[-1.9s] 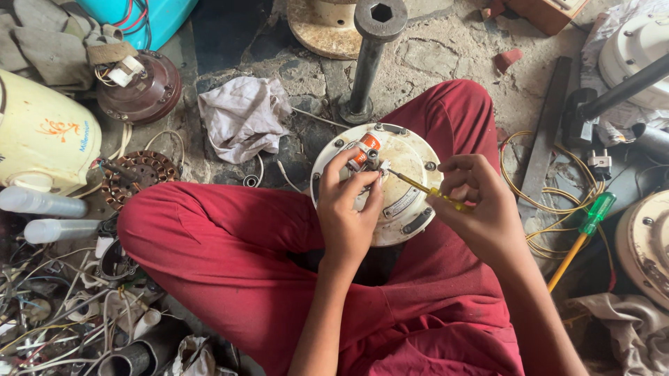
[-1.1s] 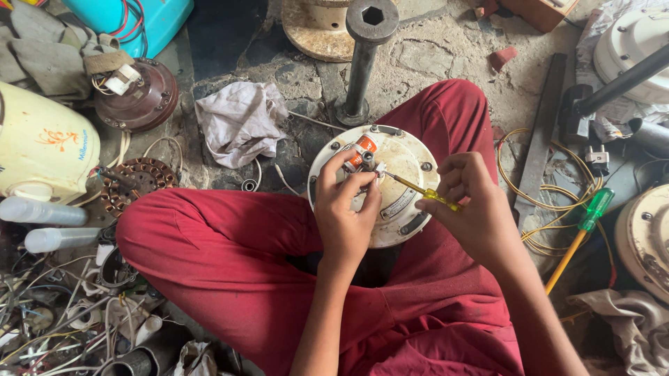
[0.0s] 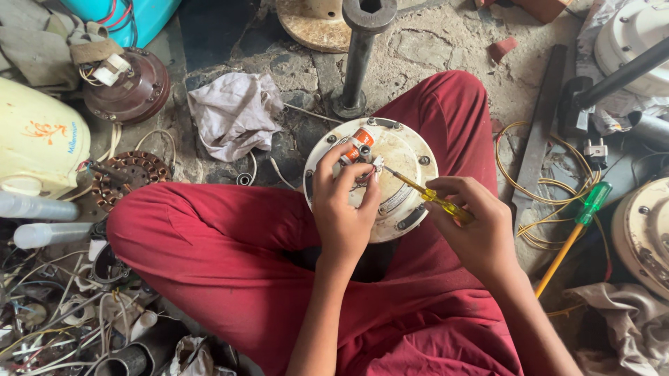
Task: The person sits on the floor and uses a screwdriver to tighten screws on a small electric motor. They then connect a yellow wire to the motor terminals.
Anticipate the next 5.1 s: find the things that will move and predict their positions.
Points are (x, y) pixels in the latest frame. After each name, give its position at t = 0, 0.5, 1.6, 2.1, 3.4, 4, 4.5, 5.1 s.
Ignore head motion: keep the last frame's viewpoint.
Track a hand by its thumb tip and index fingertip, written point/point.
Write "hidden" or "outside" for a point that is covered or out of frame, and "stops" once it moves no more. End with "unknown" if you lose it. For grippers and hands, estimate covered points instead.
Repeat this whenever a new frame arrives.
small yellow-handled screwdriver: (429, 194) (429, 193) (426, 187) (421, 185) (420, 181) (418, 182) stops
right hand: (428, 208)/(434, 186) (428, 204)/(433, 183) (418, 201)/(429, 160) (424, 183)/(438, 161) (424, 183)/(452, 157) (416, 188)/(451, 160) (412, 195)/(434, 179) (427, 183)/(423, 184)

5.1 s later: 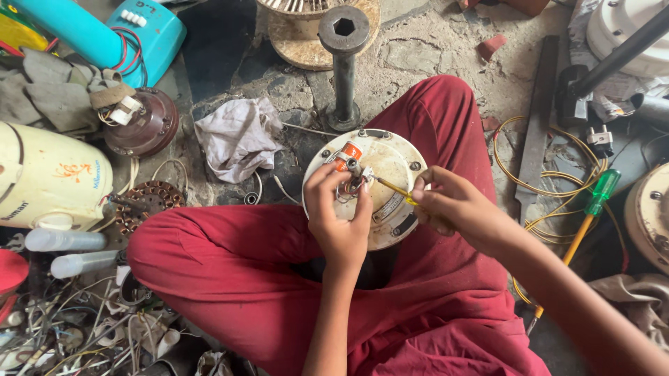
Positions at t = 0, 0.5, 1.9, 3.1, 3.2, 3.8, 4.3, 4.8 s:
small yellow-handled screwdriver: (408, 195) (410, 209) (400, 199) hidden hidden hidden hidden hidden
white round fan motor with orange capacitor: (365, 189) (367, 189) (363, 197) (367, 201) (365, 199) (369, 194) (367, 197) (376, 197)
left hand: (364, 187)/(347, 174) (365, 184)/(343, 154) (365, 190)/(325, 167) (341, 169)/(350, 146) (341, 160)/(357, 146) (347, 156)/(350, 140) (307, 160)/(320, 153) (306, 161)/(313, 155)
right hand: (417, 191)/(415, 192) (412, 223)/(418, 199) (407, 196)/(406, 177) (471, 199)/(489, 166) (470, 199)/(489, 166) (472, 196)/(490, 165) (473, 197)/(491, 166) (483, 195)/(516, 165)

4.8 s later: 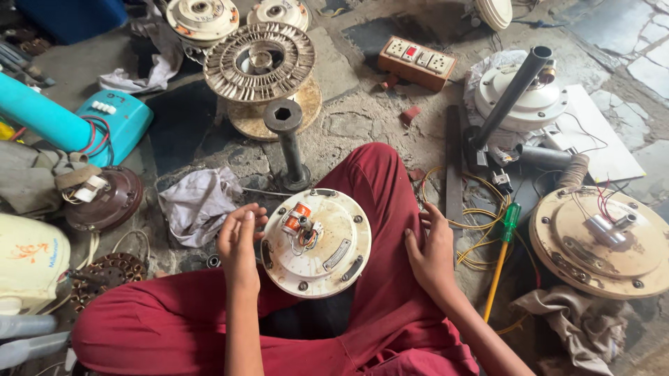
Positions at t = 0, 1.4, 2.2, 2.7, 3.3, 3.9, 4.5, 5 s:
small yellow-handled screwdriver: hidden hidden hidden hidden (373, 217) (278, 254) (279, 249) (294, 235)
long green-handled screwdriver: (502, 257) (486, 252) (390, 257) (440, 223) (430, 224) stops
left hand: (248, 215)/(255, 209) (279, 222)/(280, 208) (267, 353)/(279, 339) (274, 333)/(286, 322) (284, 324)/(295, 312) (298, 269)/(312, 283) (285, 252)/(306, 272) (286, 240)/(307, 266)
right hand: (408, 231)/(428, 203) (484, 248)/(506, 225) (389, 278)/(367, 273) (427, 249)/(431, 207) (390, 243)/(408, 204) (381, 257)/(393, 216) (374, 268)/(379, 229) (385, 261)/(386, 240)

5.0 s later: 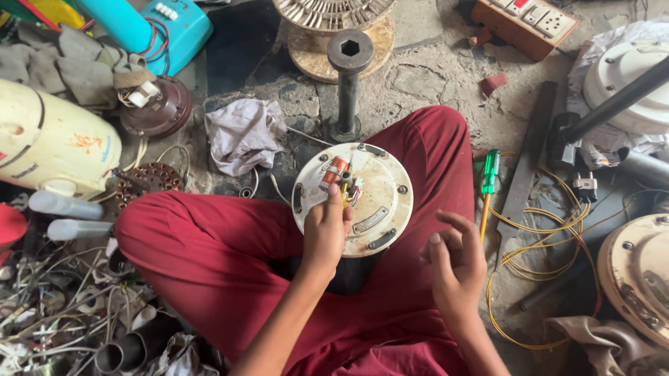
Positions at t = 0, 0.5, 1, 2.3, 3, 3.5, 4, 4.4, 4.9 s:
small yellow-handled screwdriver: (345, 188) (339, 183) (354, 196) (349, 214) stops
white round fan motor with orange capacitor: (353, 198) (349, 182) (351, 197) (347, 201) stops
yellow wire with two-pin plug: (546, 230) (546, 230) (575, 232) (568, 251) (594, 266) (550, 249) (584, 221) (603, 224) (562, 212)
left hand: (333, 189)/(349, 219) (326, 188)/(343, 220) (330, 195)/(347, 223) (299, 224)/(297, 211) (478, 170)/(493, 175) (453, 148)/(455, 154) (461, 166)/(459, 172) (450, 143)/(450, 150) (422, 151)/(419, 147)
right hand: (434, 237)/(442, 215) (444, 232)/(447, 224) (502, 217)/(502, 212) (603, 234)/(615, 240) (520, 218)/(510, 223) (612, 200)/(629, 201) (497, 136)/(534, 123) (562, 120)/(569, 114) (578, 34)/(577, 24)

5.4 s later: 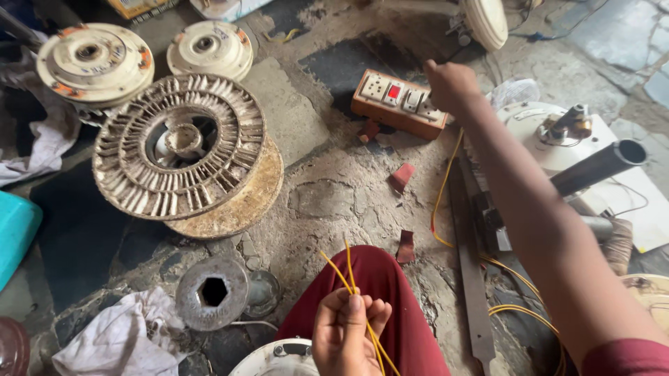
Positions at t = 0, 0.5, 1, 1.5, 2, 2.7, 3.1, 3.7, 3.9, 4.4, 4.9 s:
yellow wire with two-pin plug: (517, 307) outside outside outside outside outside outside outside outside outside outside
left hand: (358, 301)/(353, 294) (353, 313)/(349, 303) (376, 323)/(374, 314) (426, 331)/(419, 320) (411, 323)/(406, 320) (411, 332)/(404, 320) (402, 336)/(406, 317) (405, 340)/(405, 328) (405, 344)/(405, 331) (419, 356)/(419, 339) (406, 369)/(400, 351)
right hand: (437, 90)/(434, 75) (468, 372)/(462, 327) outside/(423, 369) outside/(444, 363) (529, 358)/(529, 346) (549, 357)/(555, 344) (489, 367)/(474, 336) (481, 341)/(467, 320) (480, 353)/(467, 325) (438, 370)/(439, 358) outside/(419, 372)

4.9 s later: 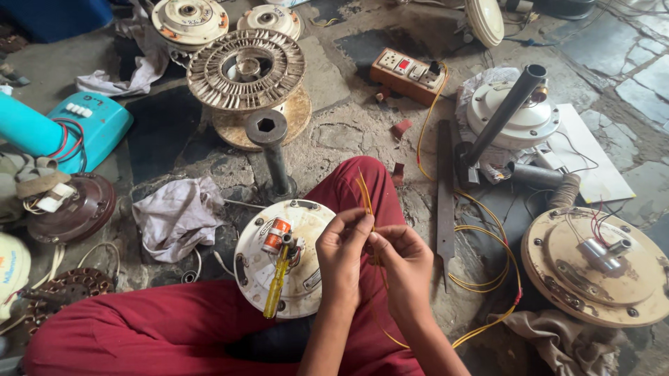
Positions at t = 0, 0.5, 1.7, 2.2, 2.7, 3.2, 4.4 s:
yellow wire with two-pin plug: (491, 257) (482, 255) (468, 256) (456, 259) stops
left hand: (366, 219)/(364, 212) (364, 217)/(364, 219) (355, 216)/(355, 218) (353, 219)/(355, 218) stops
right hand: (375, 235)/(376, 233) (374, 234)/(374, 236) (366, 231)/(380, 218) (365, 237)/(352, 248) (367, 236)/(360, 244) (367, 237)/(373, 216) (366, 232)/(380, 216)

